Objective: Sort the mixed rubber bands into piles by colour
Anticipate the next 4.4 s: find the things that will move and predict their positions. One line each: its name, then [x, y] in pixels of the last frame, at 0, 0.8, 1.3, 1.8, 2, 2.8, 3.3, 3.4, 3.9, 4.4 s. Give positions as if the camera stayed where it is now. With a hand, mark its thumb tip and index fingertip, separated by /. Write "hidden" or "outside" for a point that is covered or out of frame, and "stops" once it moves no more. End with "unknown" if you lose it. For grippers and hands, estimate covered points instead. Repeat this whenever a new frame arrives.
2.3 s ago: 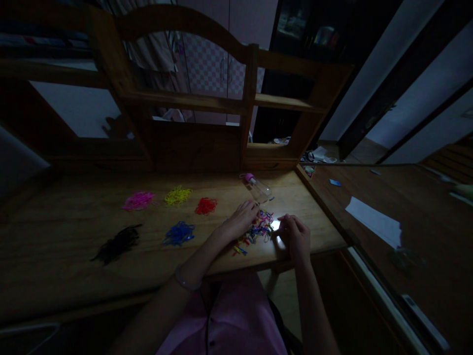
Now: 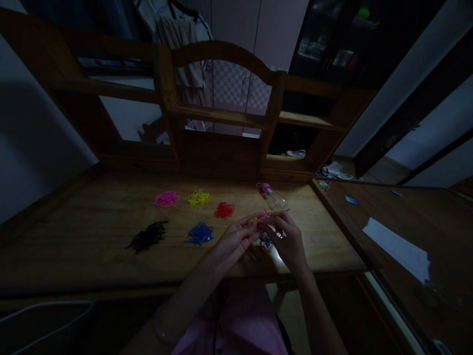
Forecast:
small bunch of yellow rubber bands: [253, 221] [198, 188] [222, 194] hidden hidden hidden hidden hidden hidden hidden
left hand: [260, 227]/[262, 214] [209, 190]/[210, 185] [225, 195]/[232, 193] [201, 193]/[205, 186] [199, 182]/[205, 179] [261, 227]/[265, 228] [263, 229]/[265, 231] [265, 234]/[270, 235] [277, 239]/[278, 238] [276, 233]/[279, 231]
right hand: [264, 226]/[262, 223] [234, 205]/[233, 199] [253, 209]/[252, 205] [282, 219]/[280, 218] [298, 220]/[295, 219] [304, 225]/[301, 224] stops

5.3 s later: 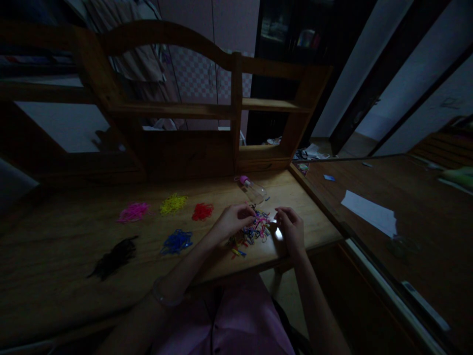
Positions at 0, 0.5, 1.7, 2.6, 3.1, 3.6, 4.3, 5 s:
small bunch of black rubber bands: hidden hidden [251, 208] [252, 201] [199, 251] [197, 251] hidden hidden
left hand: [258, 220]/[257, 218] [251, 222]/[251, 211] [220, 251]/[222, 250] [219, 252]/[222, 249] unknown
right hand: [280, 211]/[277, 211] [262, 222]/[261, 221] [256, 209]/[249, 207] [252, 199]/[254, 197] [207, 243]/[197, 244] [224, 234]/[211, 230] [274, 218]/[271, 216] [280, 217]/[277, 215]

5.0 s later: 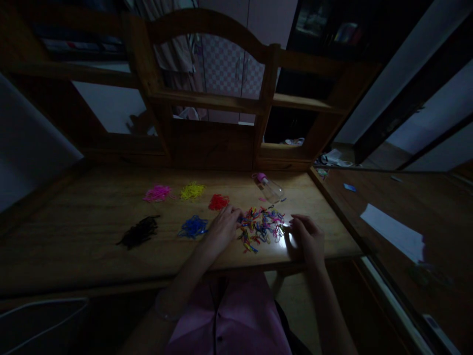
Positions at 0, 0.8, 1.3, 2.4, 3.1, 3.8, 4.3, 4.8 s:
left hand: [239, 223]/[245, 218] [233, 221]/[235, 225] [201, 225]/[202, 223] [262, 226]/[267, 228] [266, 224]/[273, 224] [258, 250]/[259, 251] [258, 237]/[263, 239] [256, 233]/[261, 233]
right hand: [297, 220]/[293, 218] [295, 221]/[291, 219] [295, 221]/[291, 218] [295, 221]/[291, 218] [296, 221]/[291, 218] [297, 221]/[292, 218] [296, 221]/[292, 219] [264, 232]/[264, 230]

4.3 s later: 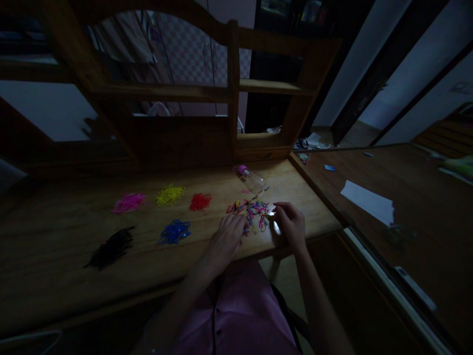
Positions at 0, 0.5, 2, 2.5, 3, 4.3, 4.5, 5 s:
yellow rubber band: hidden [244, 226] [173, 194] hidden hidden hidden hidden hidden
left hand: [243, 231]/[248, 231] [239, 227]/[244, 226] [165, 242]/[181, 221] [169, 230]/[185, 212] [234, 204]/[245, 198] [242, 209]/[242, 208] [238, 203]/[241, 203] [244, 210]/[244, 209]
right hand: [279, 208]/[275, 206] [246, 225]/[247, 222] [175, 192]/[173, 193] unknown

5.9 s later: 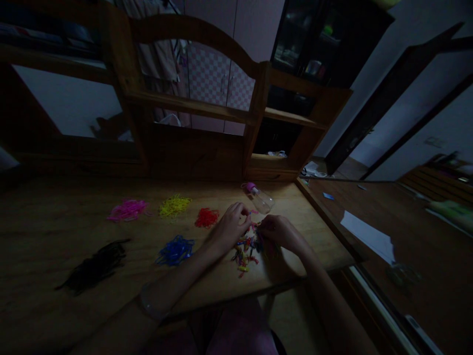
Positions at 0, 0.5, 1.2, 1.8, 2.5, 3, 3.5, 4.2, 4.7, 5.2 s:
small bunch of dark rubber bands: [258, 230] [254, 231] [264, 228] [266, 225] [258, 223] [249, 222] [224, 211] [170, 227] hidden hidden
left hand: [249, 216]/[249, 218] [249, 216]/[249, 217] [252, 219]/[253, 212] [252, 219]/[252, 213] [251, 215]/[258, 222] [247, 216]/[254, 215] [222, 202]/[223, 206] [167, 228]/[174, 222] [248, 237]/[251, 236] [245, 232]/[246, 233]
right hand: [262, 232]/[261, 231] [261, 233]/[257, 232] [267, 231]/[266, 229] [265, 231]/[268, 230] [258, 226]/[260, 223] [257, 215]/[253, 212] [282, 228]/[278, 227] [278, 177]/[274, 177] [280, 185]/[276, 183] [277, 185]/[273, 183]

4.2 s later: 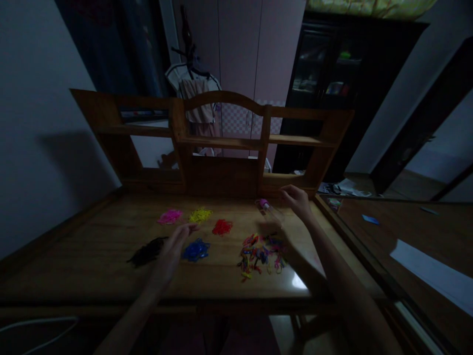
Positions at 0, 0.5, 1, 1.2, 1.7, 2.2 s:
left hand: [189, 228]/[195, 226] [251, 245]/[256, 246] [250, 242]/[253, 243] [254, 236]/[254, 238] [256, 240]/[255, 240] [277, 232]/[275, 230]
right hand: [283, 193]/[281, 193] [291, 202]/[288, 200] [288, 201]/[285, 200] stops

